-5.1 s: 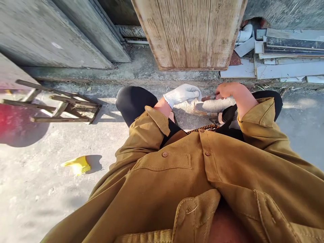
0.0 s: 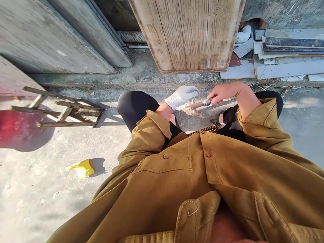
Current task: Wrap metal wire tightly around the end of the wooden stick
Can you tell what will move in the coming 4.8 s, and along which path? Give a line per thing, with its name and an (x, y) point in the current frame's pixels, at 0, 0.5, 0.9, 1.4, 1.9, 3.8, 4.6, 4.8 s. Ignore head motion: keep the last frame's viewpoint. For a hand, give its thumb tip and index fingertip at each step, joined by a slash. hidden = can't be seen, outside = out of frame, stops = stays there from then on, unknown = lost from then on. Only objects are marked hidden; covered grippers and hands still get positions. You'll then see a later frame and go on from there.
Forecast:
wooden stick with wire coil: (207, 103) (214, 79) (207, 108) (222, 64) hidden (205, 109) (209, 99) (203, 108)
bent wooden twig: (194, 110) (195, 115) (194, 113) (192, 110) (202, 105) (200, 118) (198, 118) (196, 117)
left hand: (197, 94)/(197, 97) (203, 99)/(201, 103) (197, 94)/(198, 98) (206, 99)/(202, 103) (196, 88)/(195, 92) (198, 96)/(198, 99) (198, 90)/(196, 96) (191, 86)/(191, 91)
right hand: (212, 106)/(217, 104) (215, 84)/(218, 86) (213, 112)/(220, 108) (217, 69)/(223, 75) unknown

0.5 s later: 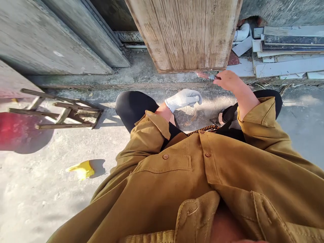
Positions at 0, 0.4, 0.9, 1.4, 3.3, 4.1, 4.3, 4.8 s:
wooden stick with wire coil: (213, 78) (206, 108) (220, 62) hidden (205, 109) (208, 98) (202, 108) (204, 96)
bent wooden twig: (194, 115) (193, 112) (191, 109) (201, 105) (199, 118) (197, 117) (195, 116) (198, 115)
left hand: (202, 99)/(200, 102) (196, 94)/(196, 97) (205, 99)/(201, 103) (194, 88)/(194, 92) (197, 95)/(197, 99) (197, 89)/(194, 95) (190, 86)/(190, 90) (197, 94)/(198, 98)
right hand: (214, 83)/(217, 86) (212, 112)/(219, 108) (215, 68)/(221, 74) unknown

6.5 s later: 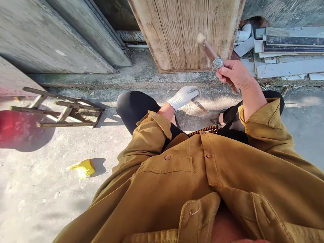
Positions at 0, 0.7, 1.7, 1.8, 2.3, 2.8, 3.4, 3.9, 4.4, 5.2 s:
wooden stick with wire coil: (218, 63) (209, 110) (209, 105) (209, 94) (215, 72) (210, 86) (212, 97) (224, 55) (218, 69) (213, 84)
bent wooden twig: (201, 107) (188, 109) (192, 111) (192, 111) (196, 108) (192, 111) (197, 105) (200, 109) (204, 113) (202, 111)
left hand: (199, 94)/(200, 97) (194, 88)/(195, 93) (195, 89)/(196, 94) (194, 87)/(195, 92) (204, 98)/(201, 102) (201, 94)/(200, 98) (198, 88)/(196, 95) (201, 98)/(201, 102) (197, 85)/(194, 93) (199, 96)/(199, 100)
right hand: (214, 70)/(221, 76) (216, 112)/(221, 109) (216, 106)/(219, 106) (212, 102)/(217, 102) (215, 78)/(219, 80) (210, 95)/(218, 94) (215, 99)/(219, 99) (221, 63)/(224, 68) unknown

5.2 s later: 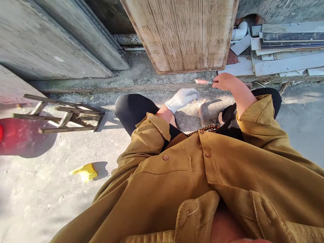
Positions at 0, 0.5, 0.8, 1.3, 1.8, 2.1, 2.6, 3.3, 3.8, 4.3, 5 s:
wooden stick with wire coil: (210, 83) (208, 69) (214, 69) (204, 108) (203, 80) (205, 107) (218, 57) (205, 91) (209, 91) (220, 51) (204, 96)
bent wooden twig: (200, 111) (199, 112) (198, 110) (186, 112) (196, 109) (190, 112) (199, 109) (199, 111) (200, 109) (193, 106) (188, 110)
left hand: (196, 96)/(196, 100) (196, 96)/(196, 100) (198, 99)/(199, 102) (191, 88)/(191, 92) (200, 102)/(200, 105) (197, 102)/(196, 106) (201, 97)/(199, 102) (191, 90)/(192, 93) (198, 97)/(198, 100) (198, 94)/(198, 98) (188, 86)/(189, 90)
right hand: (212, 87)/(215, 89) (207, 79)/(214, 82) (214, 75)/(218, 78) (209, 112)/(214, 108) (203, 86)/(208, 89) (210, 107)/(213, 107) (213, 60)/(218, 68) (206, 98)/(213, 97) (213, 93)/(216, 94) (197, 96)/(206, 95) (199, 99)/(206, 96)

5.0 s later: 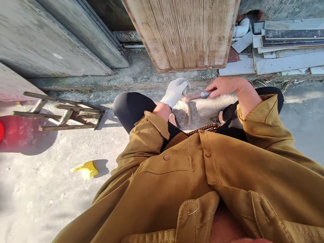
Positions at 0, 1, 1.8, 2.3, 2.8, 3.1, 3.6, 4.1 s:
wooden stick with wire coil: (205, 95) (206, 86) (215, 61) (214, 65) (211, 102) (214, 63) (211, 59) hidden
left hand: (188, 84)/(189, 88) (198, 95)/(198, 99) (199, 94)/(202, 89) (197, 95)/(199, 96) (198, 97)/(197, 98) (198, 81)/(197, 88) (198, 83)/(198, 88) (196, 89)/(196, 92)
right hand: (200, 98)/(207, 95) (204, 92)/(214, 93) (214, 71)/(218, 74) (214, 71)/(217, 75) (215, 107)/(222, 103) (215, 72)/(214, 77) (207, 66)/(214, 72) unknown

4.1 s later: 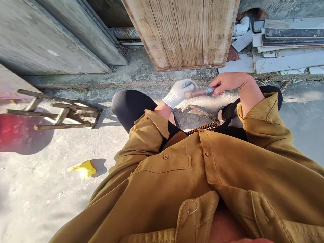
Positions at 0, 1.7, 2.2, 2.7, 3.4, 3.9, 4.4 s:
wooden stick with wire coil: hidden (207, 106) (210, 68) (211, 101) (214, 60) (256, 16) outside
left hand: (195, 88)/(196, 91) (196, 95)/(198, 98) (201, 97)/(201, 100) (193, 91)/(194, 94) (201, 93)/(196, 99) (188, 72)/(189, 78) (189, 42)/(189, 50)

